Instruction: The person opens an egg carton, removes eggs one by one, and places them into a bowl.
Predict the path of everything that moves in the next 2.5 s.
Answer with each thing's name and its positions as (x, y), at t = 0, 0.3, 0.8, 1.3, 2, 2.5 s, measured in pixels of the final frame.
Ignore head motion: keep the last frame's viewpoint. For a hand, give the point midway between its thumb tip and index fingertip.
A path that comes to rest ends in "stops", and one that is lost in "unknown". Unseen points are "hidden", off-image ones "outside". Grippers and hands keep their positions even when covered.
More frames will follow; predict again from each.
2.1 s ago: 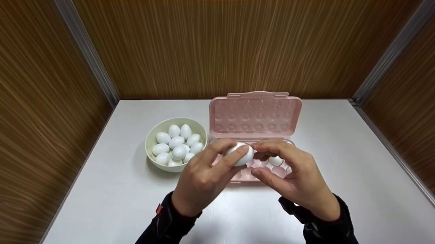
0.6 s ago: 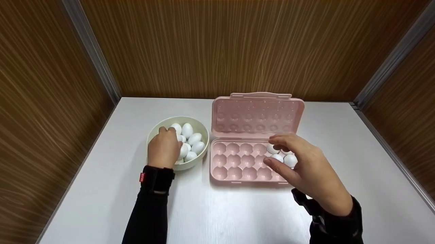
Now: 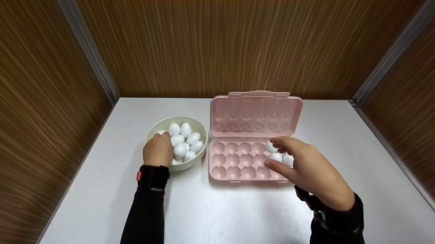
white egg: (275, 159) (275, 159) (275, 159) (276, 154) (276, 149) (259, 146)
left hand: (174, 142) (175, 137) (236, 162) (248, 178) (249, 176) (251, 156)
right hand: (270, 152) (273, 151) (278, 143) (275, 155) (272, 149) (268, 144)

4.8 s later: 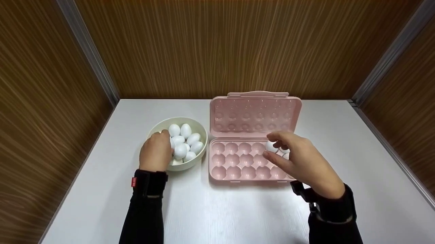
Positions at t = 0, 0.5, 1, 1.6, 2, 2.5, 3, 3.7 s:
white egg: (171, 144) (176, 149) (182, 153) hidden hidden hidden hidden (179, 157)
white egg: (271, 146) (271, 146) (271, 146) (271, 146) (270, 145) (270, 146) (268, 143) (264, 138)
left hand: (172, 144) (178, 151) (186, 154) (204, 144) (222, 159) (225, 158) (227, 157) (229, 158)
right hand: (268, 145) (269, 146) (275, 141) (275, 138) (273, 143) (272, 148) (274, 149) (268, 139)

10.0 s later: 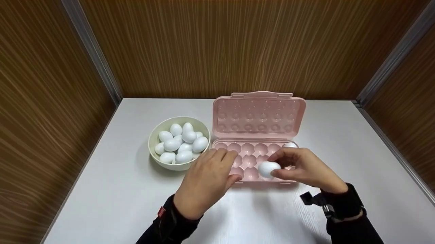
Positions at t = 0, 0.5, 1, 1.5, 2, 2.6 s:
white egg: (269, 169) (264, 170) (263, 173) (192, 143) stops
left hand: (242, 165) (266, 174) (266, 170) (198, 144) (189, 144) (193, 143)
right hand: (275, 167) (271, 166) (270, 167) (275, 152) (278, 151) (280, 150)

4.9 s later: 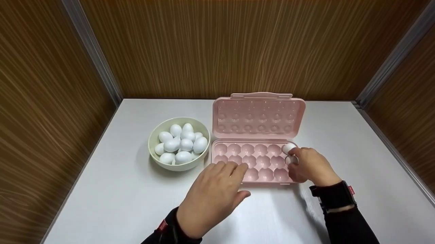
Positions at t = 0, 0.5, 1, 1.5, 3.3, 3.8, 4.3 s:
white egg: (291, 160) (290, 160) (290, 160) (290, 165) (250, 178) (252, 181) hidden
right hand: (293, 159) (294, 157) (295, 158) (293, 165) (304, 125) (304, 124) unknown

